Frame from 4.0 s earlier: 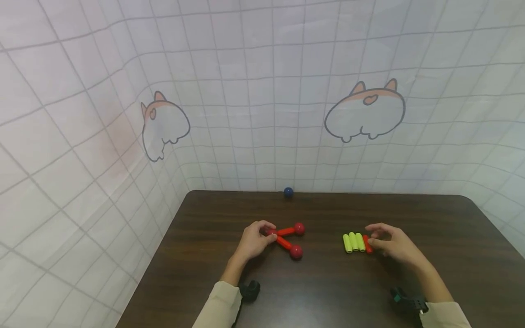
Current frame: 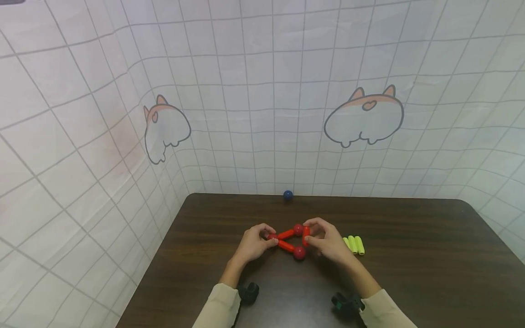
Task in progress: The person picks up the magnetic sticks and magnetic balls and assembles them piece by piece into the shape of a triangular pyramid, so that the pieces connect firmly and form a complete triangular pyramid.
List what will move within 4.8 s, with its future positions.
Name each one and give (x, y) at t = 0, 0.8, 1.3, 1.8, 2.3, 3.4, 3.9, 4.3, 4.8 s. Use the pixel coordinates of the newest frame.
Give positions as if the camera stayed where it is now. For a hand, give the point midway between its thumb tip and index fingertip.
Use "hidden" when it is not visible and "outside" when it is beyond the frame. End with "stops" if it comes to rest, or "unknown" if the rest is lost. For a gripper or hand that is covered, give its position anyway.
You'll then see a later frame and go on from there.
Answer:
right hand: (303, 230) (296, 230) (298, 231) (297, 235) (298, 236) (301, 240) (306, 232) (339, 214) (356, 229)

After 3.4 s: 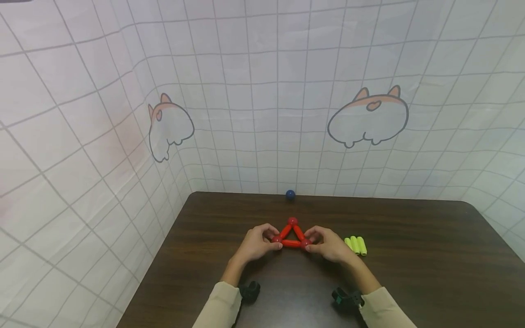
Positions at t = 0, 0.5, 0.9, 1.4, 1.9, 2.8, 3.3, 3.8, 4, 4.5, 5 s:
yellow magnetic stick: (362, 245) (362, 245) (362, 245) (362, 245) (362, 245) (367, 245) (367, 237) (350, 233) (343, 233) (326, 235) (314, 233)
right hand: (303, 240) (309, 232) (342, 215) (359, 230) (356, 236) (360, 237) (360, 230) (345, 227) (338, 228) (321, 230) (310, 229)

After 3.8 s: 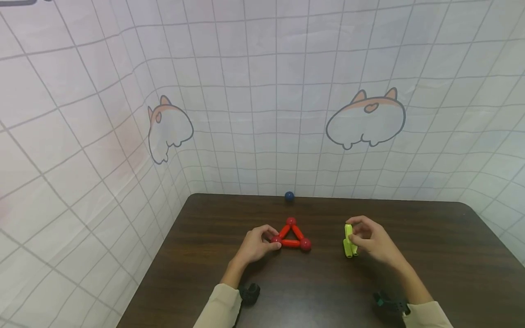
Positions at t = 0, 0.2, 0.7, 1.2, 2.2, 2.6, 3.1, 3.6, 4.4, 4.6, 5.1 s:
red magnetic ball-and-stick assembly: (291, 237) (291, 237) (291, 237) (291, 236) (291, 237) (291, 237) (292, 239) (293, 244) stops
yellow magnetic stick: (349, 234) (342, 234) (325, 236) (312, 234) (306, 235) (306, 234) (309, 232) (309, 233) (304, 227) (303, 226) (300, 221)
right hand: (344, 228) (336, 229) (320, 231) (309, 230) (302, 230) (303, 232) (305, 236) (307, 237) (327, 221) (339, 221) (347, 236)

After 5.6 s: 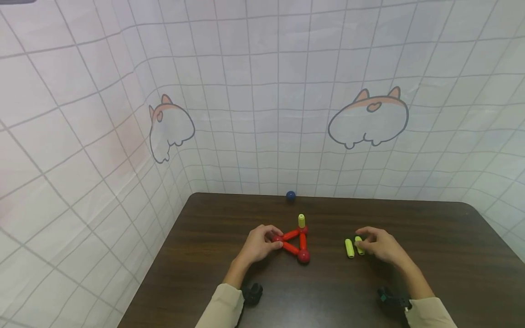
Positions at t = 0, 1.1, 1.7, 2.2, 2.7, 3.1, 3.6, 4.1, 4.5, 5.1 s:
yellow magnetic stick: (360, 245) (351, 235) (337, 234) (323, 236) (312, 238) (308, 241) (308, 242) (311, 241) (311, 240) (316, 240)
left hand: (281, 237) (281, 237) (281, 237) (281, 237) (281, 237) (281, 236) (282, 237) (283, 239) (285, 241) (288, 247)
right hand: (351, 236) (345, 227) (332, 227) (320, 231) (307, 234) (304, 238) (304, 240) (306, 239) (307, 239) (311, 244)

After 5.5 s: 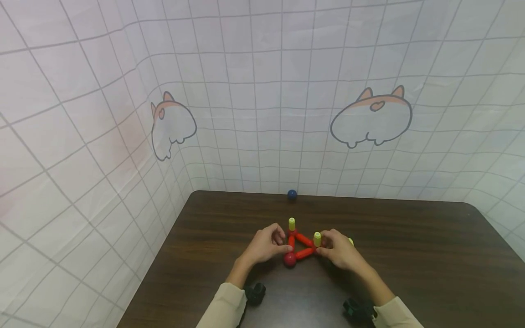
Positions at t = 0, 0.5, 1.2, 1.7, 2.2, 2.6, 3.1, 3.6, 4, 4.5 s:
red magnetic stick: (291, 244) (292, 253) (293, 256) (290, 249) (287, 247) (287, 247) (288, 247) (291, 247) (293, 248) (295, 249)
yellow magnetic stick: (292, 224) (288, 232) (286, 235) (281, 230) (278, 229) (278, 229) (278, 229) (280, 230) (282, 232) (283, 234)
yellow magnetic stick: (317, 239) (317, 240) (316, 238) (309, 228) (306, 225) (306, 225) (306, 225) stops
yellow magnetic stick: (351, 241) (351, 241) (351, 241) (350, 247) (345, 245) (336, 237) (321, 237) (312, 242) (310, 244) (309, 246)
left hand: (287, 241) (286, 235) (286, 238) (282, 233) (279, 231) (279, 232) (280, 232) (281, 233) stops
right hand: (314, 245) (315, 245) (341, 227) (339, 238) (337, 239) (329, 231) (316, 231) (307, 236) (305, 238) (304, 241)

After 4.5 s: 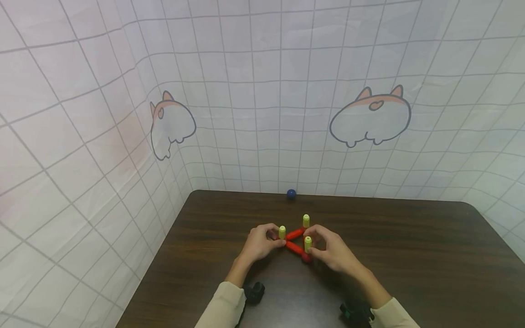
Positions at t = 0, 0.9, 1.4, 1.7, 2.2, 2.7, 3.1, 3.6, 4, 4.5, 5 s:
red magnetic ball-and-stick assembly: (298, 242) (301, 243) (300, 244) (300, 244) (300, 244) (300, 245) (302, 245) (301, 243) (304, 247) (308, 246) (309, 244)
red magnetic stick: (294, 248) (299, 249) (300, 250) (301, 250) (301, 251) (301, 251) (306, 251) hidden hidden hidden (318, 238)
yellow magnetic stick: (282, 233) (286, 238) (290, 237) (292, 237) (292, 239) (292, 240) (297, 242) (306, 244) (309, 245) (313, 244) (316, 243)
yellow magnetic stick: (306, 220) (303, 219) (300, 220) (299, 220) (299, 220) (299, 221) (296, 222) (295, 226) (296, 226) (294, 232) (295, 237)
yellow magnetic stick: (308, 245) (313, 241) (311, 239) (310, 239) (309, 239) (310, 239) (313, 237) (316, 232) (317, 231) (315, 230) (312, 228)
left hand: (283, 235) (286, 240) (289, 241) (290, 241) (291, 242) (290, 244) (292, 248) (298, 251) (290, 228) (292, 232) (295, 237)
right hand: (303, 241) (311, 242) (309, 242) (308, 242) (308, 241) (309, 241) (314, 241) (303, 248) (306, 250) (311, 245) (313, 243)

